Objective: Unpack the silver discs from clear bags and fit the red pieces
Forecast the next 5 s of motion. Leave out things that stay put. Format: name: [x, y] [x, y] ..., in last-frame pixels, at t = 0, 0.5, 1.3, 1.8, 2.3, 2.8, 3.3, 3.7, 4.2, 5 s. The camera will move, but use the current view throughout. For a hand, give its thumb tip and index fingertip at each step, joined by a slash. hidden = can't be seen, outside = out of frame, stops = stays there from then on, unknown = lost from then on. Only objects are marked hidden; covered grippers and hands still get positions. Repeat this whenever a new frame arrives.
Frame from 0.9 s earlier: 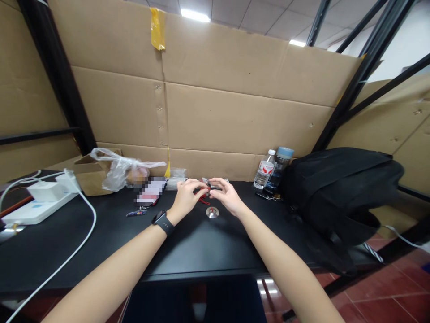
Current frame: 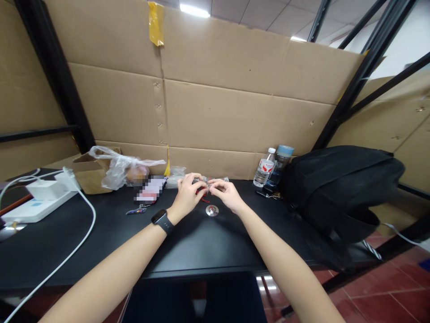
silver disc with red stem: [212, 211] [212, 211] [212, 211] [212, 211] [212, 211] [212, 211] [212, 211] [212, 211] [212, 211] [215, 196]
silver disc: [210, 187] [215, 192] [212, 198] [212, 198] [212, 198] [212, 198] [212, 198] [212, 198] [212, 198] [206, 193]
silver disc: hidden hidden hidden [227, 194] [230, 189] [217, 184] [214, 186] [219, 187] [227, 191] hidden
small red piece: [208, 186] [210, 190] [212, 196] [212, 195] [212, 195] [212, 195] [212, 195] [212, 195] [212, 195] [204, 193]
left hand: [206, 188]/[206, 188] [210, 195]/[213, 190] [206, 202]/[205, 203] [218, 242]/[232, 248] unknown
right hand: [211, 189]/[211, 191] [217, 188]/[216, 190] [216, 192]/[215, 193] [226, 196]/[223, 191] [227, 196]/[225, 192] [213, 190]/[214, 182] [209, 193]/[211, 186] [215, 192]/[215, 186] [224, 196]/[225, 191] [218, 194]/[217, 196]

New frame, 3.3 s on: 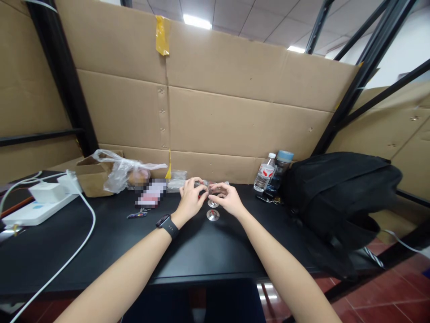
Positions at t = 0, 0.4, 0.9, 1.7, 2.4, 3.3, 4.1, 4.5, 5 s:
silver disc with red stem: [212, 215] [212, 215] [212, 215] [216, 201] [211, 195] [223, 188] [232, 209] [229, 208] [222, 206]
silver disc: [213, 204] [213, 204] [213, 204] [207, 197] [208, 195] hidden hidden hidden hidden
silver disc: [216, 190] [220, 192] [228, 196] hidden hidden hidden [228, 199] stops
small clear plastic bag: hidden hidden hidden hidden hidden [174, 178] [216, 208] stops
left hand: [207, 193]/[208, 191] [204, 204]/[203, 207] [180, 193]/[185, 191] [205, 198]/[205, 201] [207, 196]/[207, 197] [177, 185]/[181, 181] [219, 230]/[224, 223] [216, 235]/[225, 225] [215, 235]/[225, 225]
right hand: [210, 198]/[212, 190] [216, 197]/[216, 191] [225, 200]/[225, 196] [219, 199]/[218, 201] [210, 199]/[209, 189] [219, 192]/[219, 183] [231, 220]/[231, 214] [227, 221]/[229, 215] [221, 215]/[217, 202]

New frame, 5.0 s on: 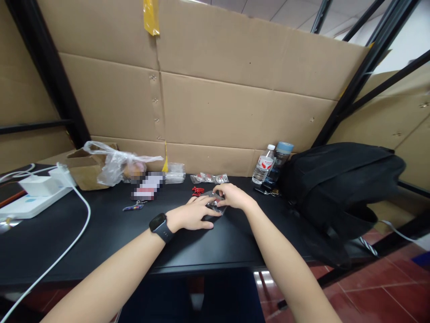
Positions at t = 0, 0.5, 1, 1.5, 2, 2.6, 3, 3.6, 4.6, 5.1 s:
silver disc with red stem: [219, 198] [216, 200] [215, 196] [214, 193] [214, 203] [212, 195] [211, 188] [218, 177] hidden hidden
silver disc: [225, 191] [225, 191] [225, 191] [225, 191] [225, 191] [225, 191] [225, 191] [225, 191] [221, 181] [211, 183]
small clear plastic bag: [215, 203] [214, 204] [214, 196] [214, 194] [214, 203] [211, 196] [211, 189] [218, 177] hidden hidden
small red piece: hidden hidden hidden hidden hidden hidden hidden [199, 201] [202, 188] [204, 184]
left hand: [212, 227]/[222, 216] [208, 210]/[210, 204] [209, 196]/[207, 197] [205, 196]/[205, 191] [208, 209]/[211, 203] [206, 194]/[208, 195] [205, 190]/[206, 189] [199, 202]/[200, 202] [203, 187]/[204, 189] [203, 185]/[204, 185]
right hand: [218, 207]/[214, 195] [220, 202]/[215, 193] [220, 202]/[219, 196] [221, 198]/[222, 192] [221, 212]/[214, 200] [215, 194]/[214, 194] [216, 192]/[214, 185] [220, 179]/[222, 172] [216, 189]/[216, 177] [206, 194]/[209, 184]

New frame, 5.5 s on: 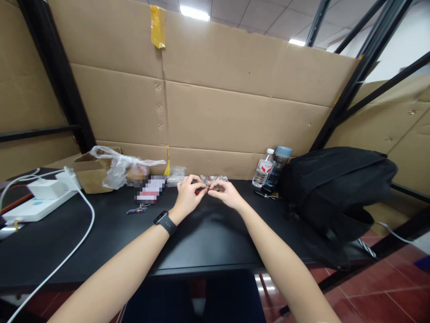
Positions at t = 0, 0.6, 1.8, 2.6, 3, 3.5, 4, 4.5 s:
silver disc: [210, 188] [208, 196] [213, 207] stops
silver disc: hidden hidden [227, 193] [213, 187] [212, 187] [211, 187] [211, 189] [213, 195]
small red piece: [208, 188] [210, 193] [214, 204] [214, 204] [214, 204] [214, 204] [214, 204] hidden
small red piece: hidden hidden [199, 198] [205, 186] [206, 187] [208, 187] [210, 187] [207, 194]
left hand: [205, 190]/[206, 190] [212, 199]/[212, 192] [198, 202]/[197, 205] [204, 187]/[205, 186] [203, 188]/[205, 187] [206, 188]/[206, 189] [210, 191]/[211, 186] [207, 197]/[207, 198]
right hand: [209, 194]/[211, 192] [211, 193]/[213, 196] [227, 199]/[224, 194] [207, 195]/[209, 186] [207, 195]/[210, 187] [209, 190]/[210, 192] [210, 192]/[210, 193] [211, 202]/[211, 196]

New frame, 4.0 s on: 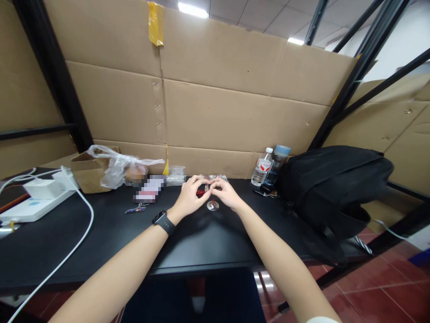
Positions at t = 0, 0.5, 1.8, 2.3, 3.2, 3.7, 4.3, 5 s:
silver disc: [213, 205] [213, 205] [209, 189] [214, 187] [224, 180] [228, 197] [224, 199] [218, 203]
small clear plastic bag: hidden hidden hidden [175, 182] [212, 198] [215, 204] [214, 204] [217, 206]
left hand: [209, 190]/[210, 185] [206, 195]/[206, 196] [204, 191]/[205, 190] [184, 194]/[183, 194] [214, 211]/[215, 211] [216, 224]/[221, 215] [215, 226]/[224, 217] [212, 223]/[222, 218]
right hand: [209, 190]/[210, 192] [210, 201]/[210, 195] [206, 196]/[205, 185] [208, 195]/[209, 184] [220, 188]/[220, 177] [229, 207]/[224, 200] [225, 214]/[223, 204] [215, 209]/[217, 196]

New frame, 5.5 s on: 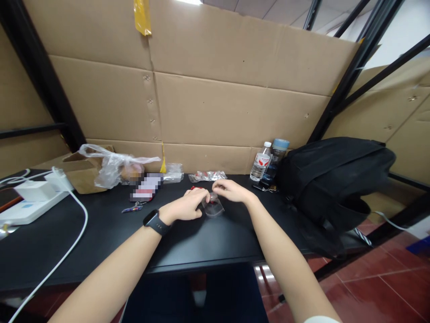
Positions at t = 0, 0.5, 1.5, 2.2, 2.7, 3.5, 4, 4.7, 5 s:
silver disc: [213, 200] [211, 195] [211, 199] [210, 190] [206, 186] [212, 175] [213, 179] stops
small clear plastic bag: [213, 205] [211, 195] [211, 200] [209, 191] [206, 186] [211, 175] [212, 179] stops
left hand: [198, 212]/[208, 207] [205, 198]/[204, 199] [208, 205]/[208, 200] [203, 194]/[204, 194] [204, 190]/[205, 190] [178, 191]/[178, 187] [177, 192]/[179, 190] [185, 191]/[188, 185] [199, 190]/[201, 187]
right hand: [214, 196]/[214, 191] [217, 198]/[219, 197] [218, 206]/[212, 198] [211, 189]/[212, 191] [212, 190]/[213, 184] [216, 176]/[217, 170] [219, 183]/[218, 179] [224, 194]/[221, 186] [224, 192]/[221, 184]

